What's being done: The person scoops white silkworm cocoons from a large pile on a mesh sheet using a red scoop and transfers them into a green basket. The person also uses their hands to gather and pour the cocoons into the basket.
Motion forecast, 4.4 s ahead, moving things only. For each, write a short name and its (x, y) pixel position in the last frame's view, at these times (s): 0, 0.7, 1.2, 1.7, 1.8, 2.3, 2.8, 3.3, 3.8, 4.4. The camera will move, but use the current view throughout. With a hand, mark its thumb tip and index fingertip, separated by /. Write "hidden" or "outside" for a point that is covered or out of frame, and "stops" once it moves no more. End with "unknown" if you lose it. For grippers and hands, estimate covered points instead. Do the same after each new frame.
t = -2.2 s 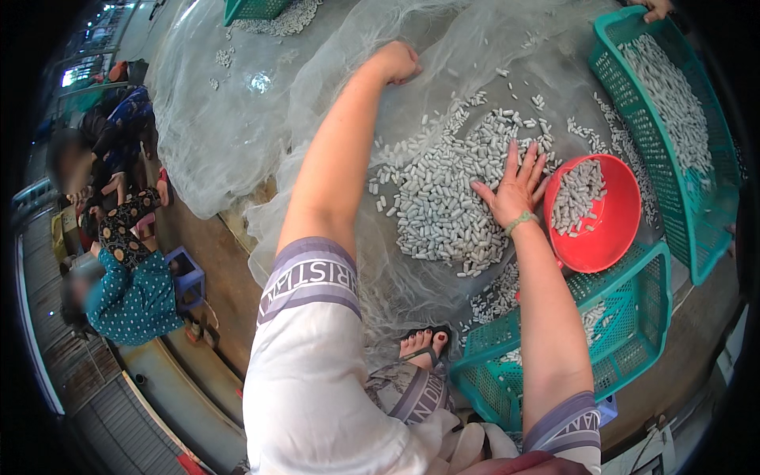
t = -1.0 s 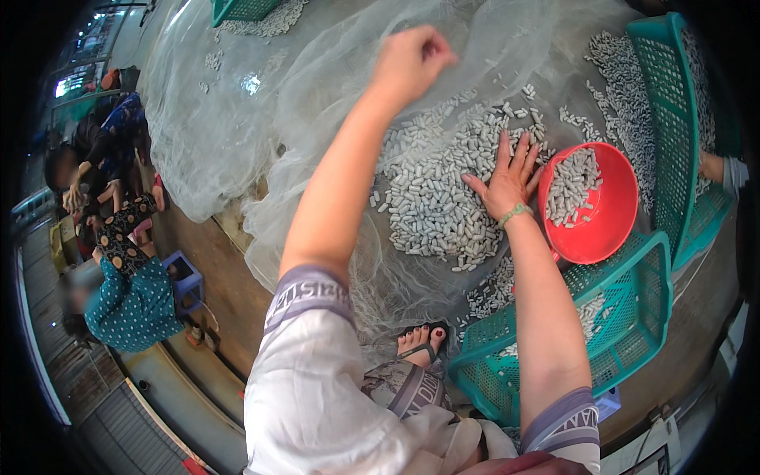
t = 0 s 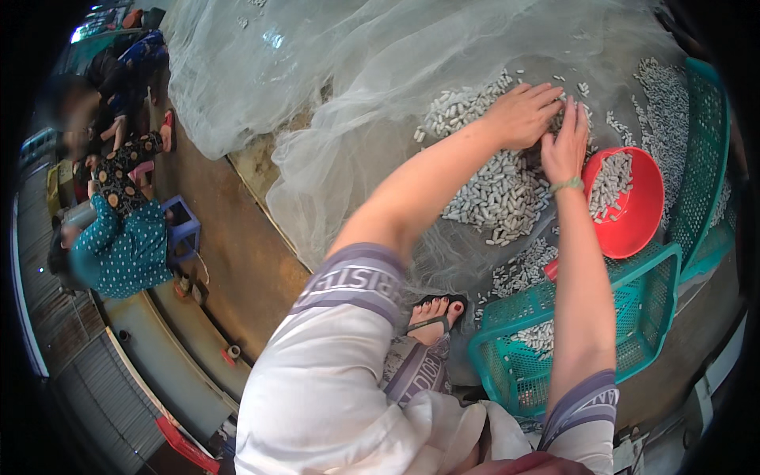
white mesh sheet: (410, 131) (410, 131) (410, 131) (410, 131) (410, 131) (417, 146) (413, 141) stops
handful of white cocoons: hidden hidden (492, 175) (596, 308) (596, 319) hidden hidden hidden hidden hidden
left hand: (546, 125)/(560, 108) (475, 139)/(481, 114) (496, 172)/(497, 155) (601, 317)/(614, 302) (600, 330)/(608, 309) (363, 102)/(390, 78) (357, 57)/(365, 26) (489, 141)/(497, 125) (496, 191)/(508, 175) (488, 193)/(496, 189)
right hand: (547, 132)/(570, 101) (522, 173)/(543, 151) (513, 181)/(509, 159) (606, 319)/(611, 303) (604, 330)/(609, 310) (588, 283)/(613, 275) (517, 217)/(538, 192) (502, 184)/(512, 154) (505, 206)/(520, 182) (498, 207)/(504, 187)

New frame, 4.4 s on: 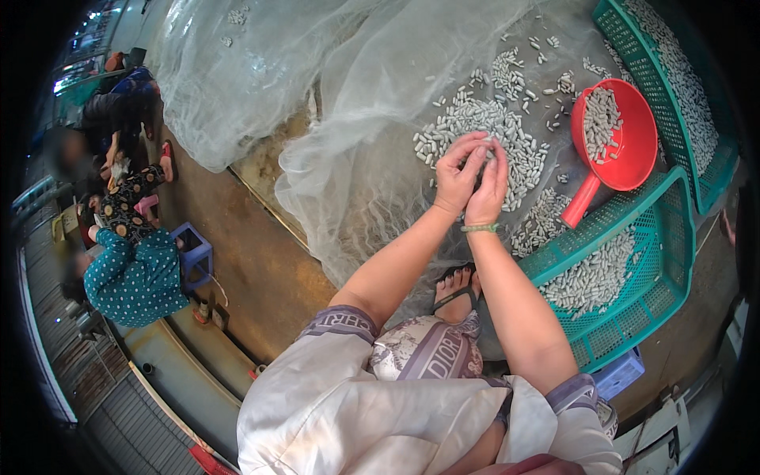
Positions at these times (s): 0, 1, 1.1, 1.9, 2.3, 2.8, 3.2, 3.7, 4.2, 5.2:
left hand: (481, 150)/(488, 145) (350, 123)/(347, 107) (291, 112)/(280, 105) (430, 87)/(431, 76) (510, 96)/(524, 81) (550, 85)/(560, 80) (527, 52)/(532, 48) (526, 104)/(527, 98) (562, 90)/(569, 83) (612, 171)/(615, 159)
right hand: (494, 162)/(496, 144) (531, 214)/(550, 187) (515, 205)/(532, 174) (476, 166)/(483, 144) (519, 106)/(524, 84) (512, 155)/(518, 138) (523, 126)/(539, 97) (530, 160)/(534, 149) (528, 164)/(547, 147) (519, 170)/(538, 146)

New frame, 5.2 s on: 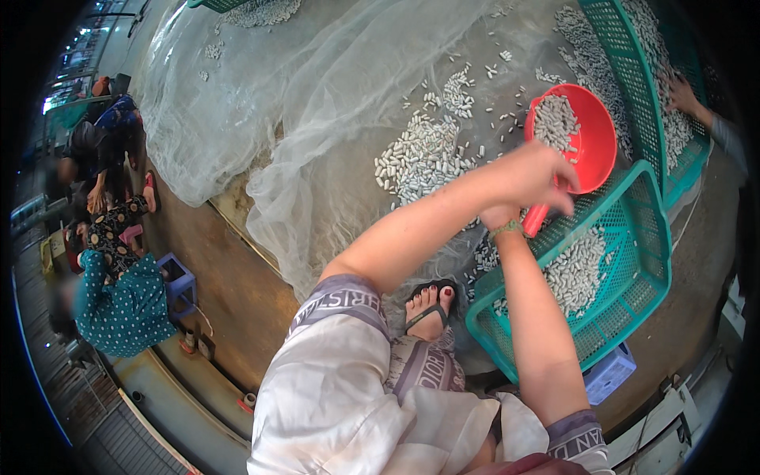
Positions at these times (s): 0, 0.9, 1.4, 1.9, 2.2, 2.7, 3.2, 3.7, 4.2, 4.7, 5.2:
handful of white cocoons: hidden (436, 184) (523, 249) hidden hidden hidden hidden hidden hidden hidden hidden
handful of white cocoons: hidden hidden hidden hidden hidden (444, 212) (501, 259) hidden hidden hidden hidden
left hand: (560, 171)/(564, 159) (431, 188)/(433, 171) (525, 220)/(534, 220) (399, 163)/(391, 151) (398, 185)/(389, 181) (442, 246)/(450, 218) (501, 267)/(516, 246) (488, 176)/(484, 158) (476, 209)/(465, 205) (493, 139)/(488, 132) (417, 137)/(409, 131)
right hand: (473, 185)/(489, 159) (441, 188)/(447, 168) (547, 246)/(543, 215) (540, 253)/(563, 235) (420, 239)/(440, 186) (450, 211)/(448, 199) (519, 221)/(509, 214) (585, 246)/(583, 234) (642, 263)/(639, 254) (632, 318)/(640, 314) (627, 306)/(638, 300)

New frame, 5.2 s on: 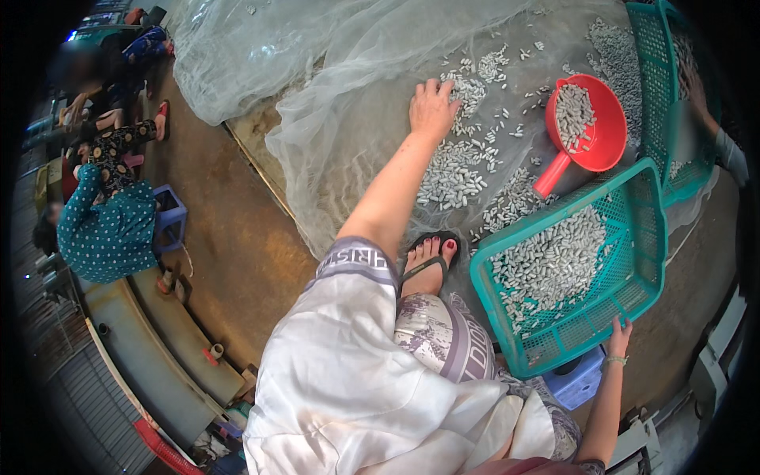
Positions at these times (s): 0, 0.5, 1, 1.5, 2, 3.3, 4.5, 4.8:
white mesh sheet: (389, 101) (389, 101) (417, 124) (388, 121) stops
left hand: (456, 98)/(450, 90) (527, 156)/(521, 149) (420, 100)/(418, 77) (437, 165)/(441, 140) (451, 187)/(451, 171) (494, 199)/(489, 193) (438, 200)/(434, 183) (461, 180)/(449, 174)
right hand: (616, 316)/(625, 316) (619, 314)/(627, 315) (621, 317)/(628, 317) (627, 309)/(634, 307) (626, 311)/(634, 309) (628, 314)/(637, 314) (639, 309)/(645, 306) (636, 316)/(643, 315)

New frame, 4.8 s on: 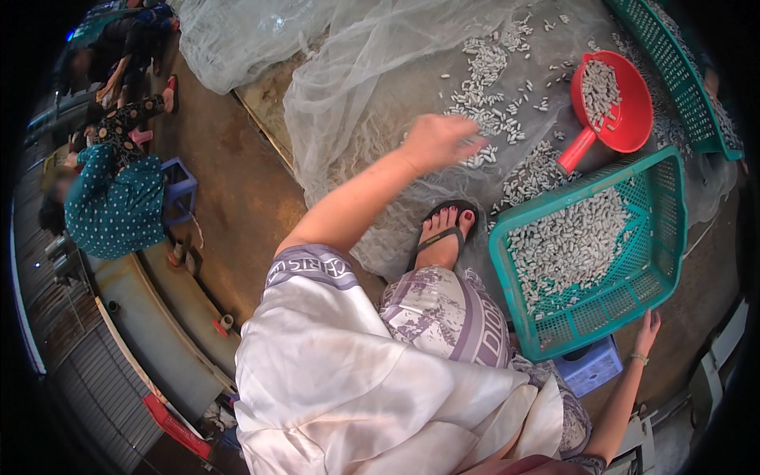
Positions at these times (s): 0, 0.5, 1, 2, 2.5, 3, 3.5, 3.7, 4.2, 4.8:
left hand: (483, 149)/(471, 142) (522, 174)/(521, 156) (497, 152)/(492, 145) (519, 142)/(520, 133) (434, 120)/(429, 116) (441, 159)/(442, 148) (466, 173)/(470, 159) (463, 160)/(468, 152) (554, 129)/(550, 120) (537, 105)/(531, 97)
right hand: (649, 310)/(655, 310) (648, 308)/(655, 308) (651, 306)/(657, 305) (650, 303)/(656, 302) (651, 306)/(657, 305) (652, 306)/(657, 305) (651, 306)/(656, 304) (647, 314)/(651, 317) (622, 310)/(626, 311) (624, 306)/(626, 306)

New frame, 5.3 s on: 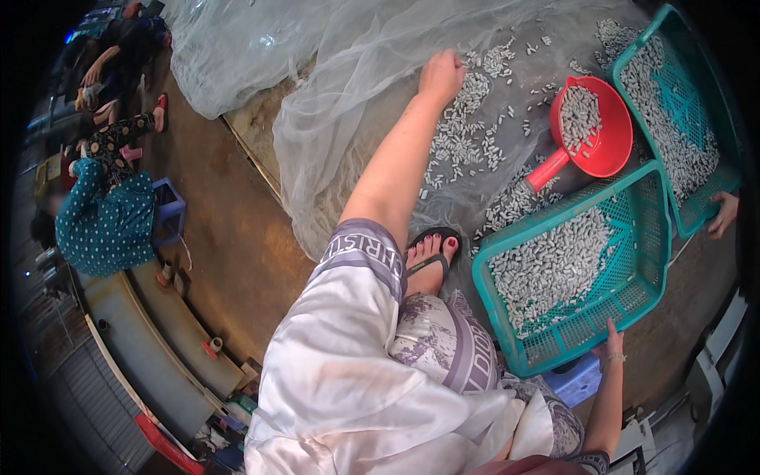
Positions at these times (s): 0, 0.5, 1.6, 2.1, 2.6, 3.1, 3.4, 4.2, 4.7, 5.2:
red plastic scoop: (591, 128) (591, 128) (591, 128) (591, 128) (591, 128) (591, 128) (591, 128) (591, 128) (591, 128) (575, 114)
green plastic basket: (574, 268) (571, 267) (575, 263) (576, 266) (578, 270) (573, 268) (573, 268) (563, 254) stops
left hand: (467, 70)/(460, 64) (470, 60)/(471, 65) (467, 81)/(465, 68) (445, 84)/(441, 77) (543, 203)/(545, 192) (399, 182)/(393, 167) (424, 188)/(425, 176) (418, 179)/(425, 172) (520, 233)/(531, 217) (542, 150)/(530, 148)

